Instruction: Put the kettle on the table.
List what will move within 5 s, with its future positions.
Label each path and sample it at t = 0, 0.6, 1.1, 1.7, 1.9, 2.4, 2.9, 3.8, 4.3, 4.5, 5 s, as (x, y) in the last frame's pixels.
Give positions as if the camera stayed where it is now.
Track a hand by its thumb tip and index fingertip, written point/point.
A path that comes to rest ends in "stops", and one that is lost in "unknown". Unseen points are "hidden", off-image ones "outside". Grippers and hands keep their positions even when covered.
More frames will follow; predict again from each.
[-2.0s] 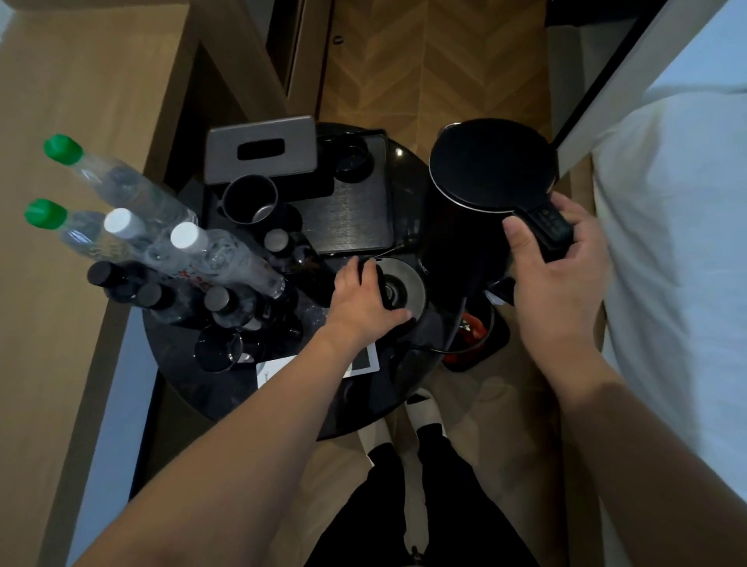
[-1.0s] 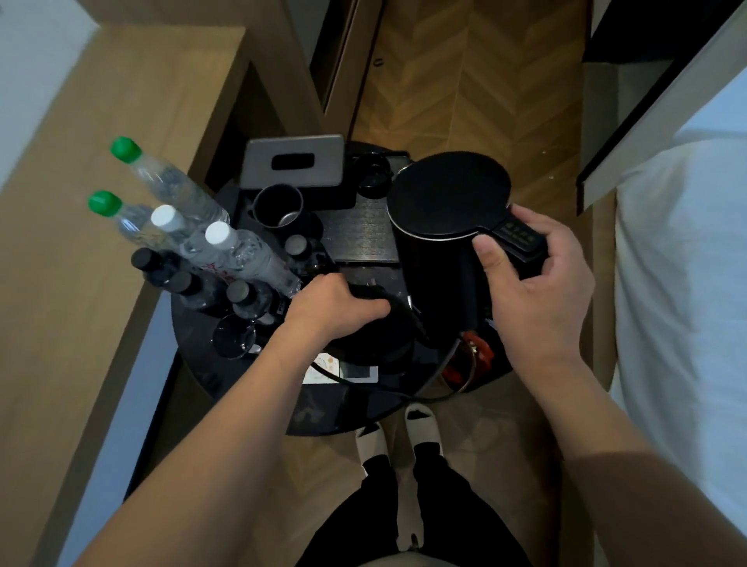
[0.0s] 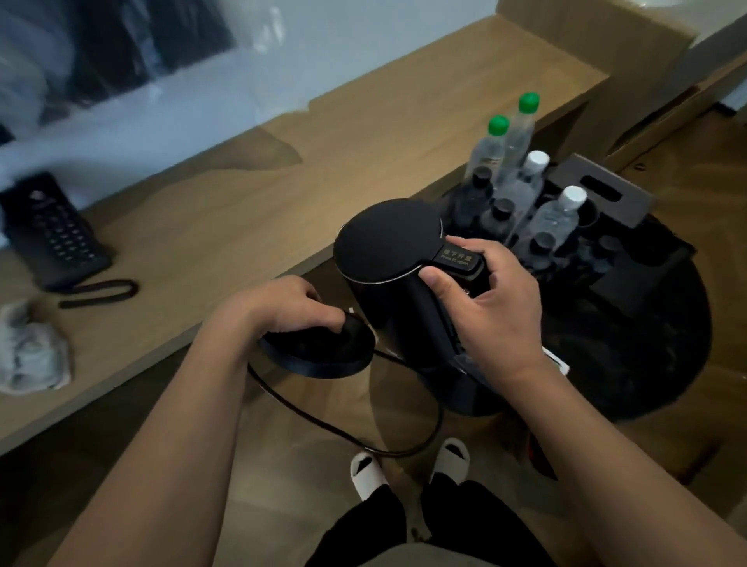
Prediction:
black electric kettle: (403, 286) (11, 380) outside hidden hidden hidden hidden outside outside outside outside
round black kettle base with cord: (321, 345) outside outside hidden hidden hidden hidden outside outside outside outside
left hand: (350, 324)/(328, 314) (58, 456)/(61, 463) outside outside outside unknown
right hand: (430, 265)/(447, 238) (38, 345)/(58, 304) outside unknown

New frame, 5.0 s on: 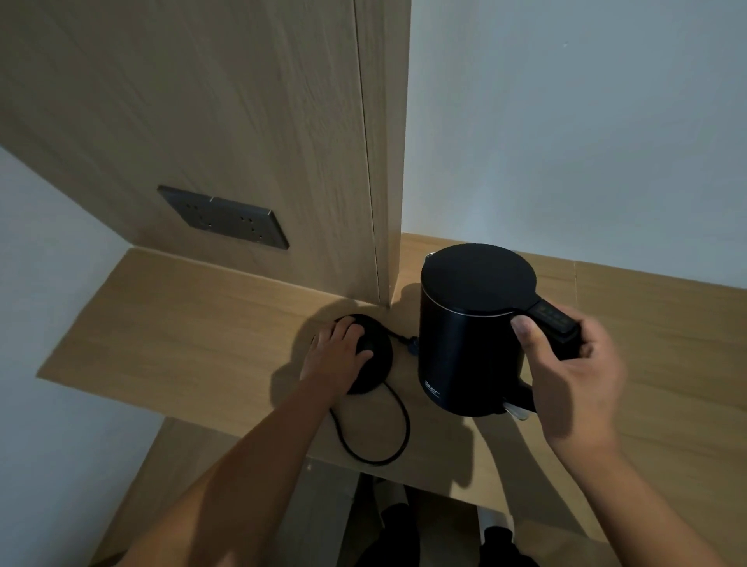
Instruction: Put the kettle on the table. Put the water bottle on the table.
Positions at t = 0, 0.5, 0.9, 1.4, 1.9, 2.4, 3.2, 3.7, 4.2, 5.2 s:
black electric kettle: (474, 330) (460, 337) (449, 335) (359, 333) (345, 313) (335, 319) (345, 321) (351, 325) (351, 325) hidden
round black kettle base with cord: (357, 353) (349, 355) (353, 342) (332, 402) (332, 402) (332, 402) (332, 402) (332, 402) hidden hidden
left hand: (369, 349)/(360, 328) (360, 351)/(322, 337) (354, 340)/(333, 324) (286, 276)/(315, 283) (315, 304)/(303, 277) (311, 317)/(290, 288) (323, 310)/(316, 293) (327, 293)/(301, 247) (551, 325)/(546, 278) unknown
right hand: (519, 316)/(542, 310) (506, 324)/(525, 311) (494, 326)/(514, 310) (394, 326)/(404, 300) (375, 317)/(387, 287) (368, 333)/(385, 322) (374, 342)/(388, 338) (393, 315)/(415, 261) (681, 375)/(714, 324) unknown

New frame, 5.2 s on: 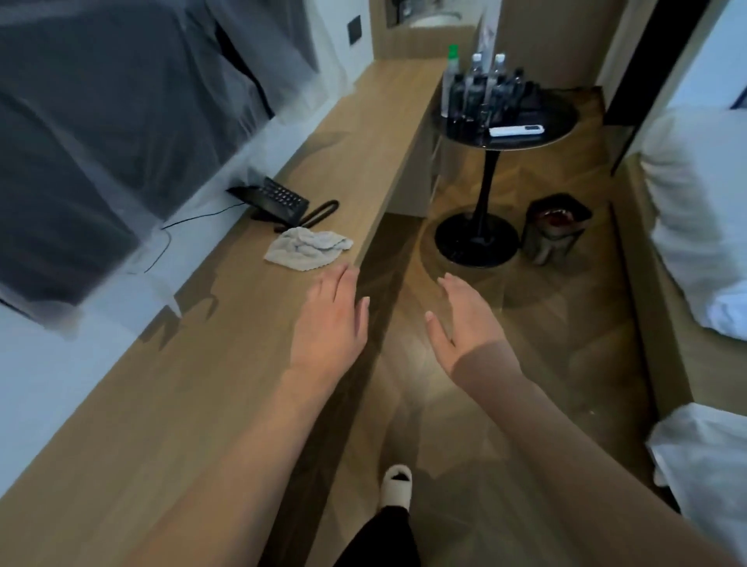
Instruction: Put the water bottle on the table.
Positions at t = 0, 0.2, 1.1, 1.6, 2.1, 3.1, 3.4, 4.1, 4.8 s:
white-capped water bottle with red print: (474, 77) (474, 77) (474, 77) (474, 77) (474, 77) (479, 57) (472, 19) (413, 75) (427, 182)
white-capped water bottle with red print: (496, 78) (496, 78) (496, 78) (496, 78) (496, 78) (499, 61) (493, 21) (420, 75) (410, 158)
left hand: (362, 299)/(350, 271) (400, 244)/(392, 224) (467, 102)/(463, 92) (475, 78)/(471, 70) (472, 63)/(468, 57) (481, 41)/(477, 41) outside/(469, 2) (412, 49)/(410, 48) (418, 148)/(423, 150)
right hand: (428, 313)/(440, 275) (455, 255)/(469, 228) (500, 100)/(508, 87) (510, 77)/(516, 67) (512, 50)/(514, 45) (497, 43)/(502, 43) (493, 3)/(495, 7) (419, 57)/(421, 54) (415, 123)/(398, 132)

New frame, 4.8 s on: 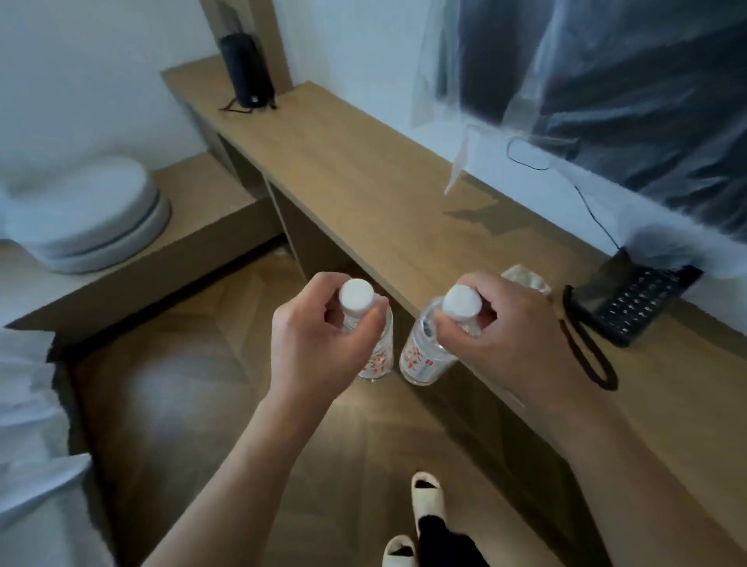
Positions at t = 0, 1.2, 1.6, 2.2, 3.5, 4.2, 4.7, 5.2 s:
white-capped water bottle with red print: (370, 339) (65, 177) (60, 133) (67, 85) (214, 61) (279, 41) (307, 52) (300, 45)
white-capped water bottle with red print: (434, 341) (105, 133) (101, 102) (87, 53) (214, 46) (282, 35) (300, 33) (299, 39)
left hand: (380, 302)/(359, 296) (29, 112)/(15, 123) (22, 72)/(18, 85) (42, 39)/(29, 35) (193, 9)/(196, 14) outside (296, 19)/(294, 19) (284, 13)/(289, 3)
right hand: (431, 315)/(450, 303) (82, 103)/(96, 97) (77, 75)/(89, 72) (75, 35)/(83, 30) (219, 34)/(221, 31) (286, 24)/(289, 25) (301, 29)/(306, 26) (300, 33)/(304, 33)

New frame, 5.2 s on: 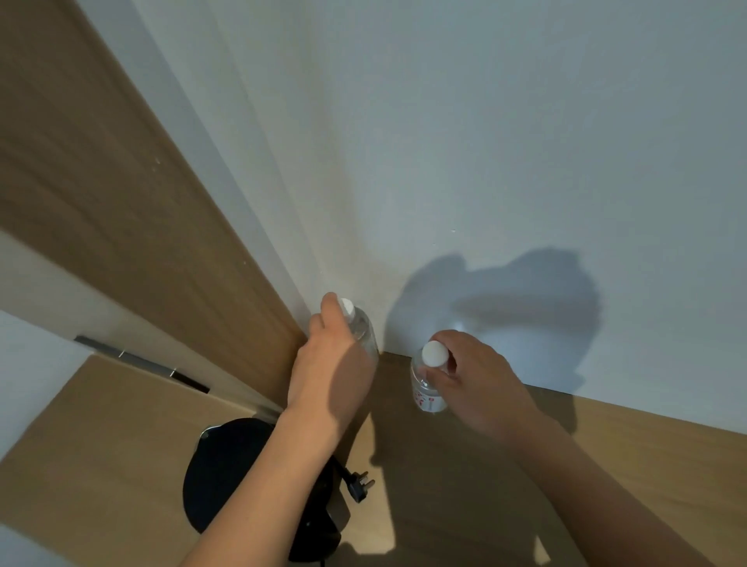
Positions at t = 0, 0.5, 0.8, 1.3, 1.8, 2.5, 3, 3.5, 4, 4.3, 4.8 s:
white-capped water bottle with red print: (430, 379) (390, 351) (386, 340) stops
left hand: (354, 335)/(338, 294) (340, 363)/(339, 326) (355, 374)/(342, 320) (490, 517)/(477, 440) outside unknown
right hand: (424, 365)/(431, 356) (376, 338)/(384, 320) (429, 376)/(443, 320) outside/(684, 500) unknown

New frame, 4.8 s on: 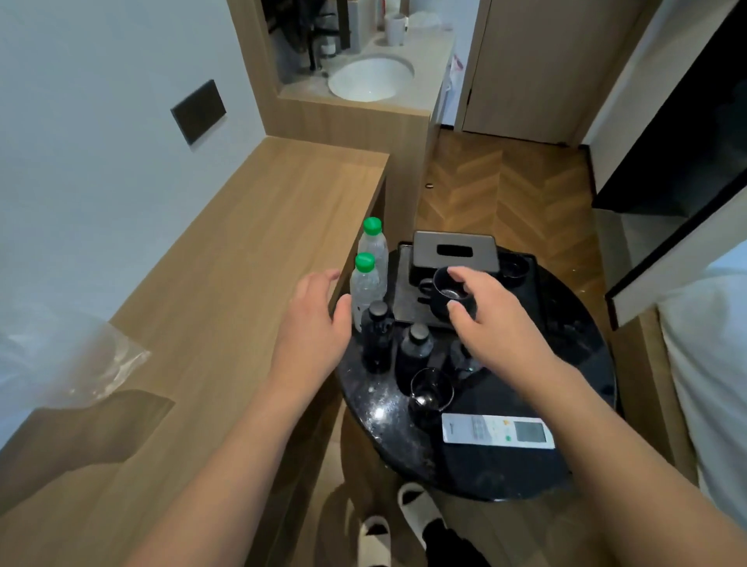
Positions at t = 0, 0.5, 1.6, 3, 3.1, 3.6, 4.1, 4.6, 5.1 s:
green-capped water bottle: (365, 290) (370, 295) (142, 550) hidden hidden hidden hidden hidden hidden
green-capped water bottle: (375, 248) (373, 248) (143, 437) hidden hidden hidden hidden hidden hidden
left hand: (347, 291)/(339, 266) (379, 263)/(359, 252) (67, 543)/outside unknown
right hand: (451, 298)/(449, 262) (368, 241)/(368, 222) (87, 446)/(90, 426) unknown

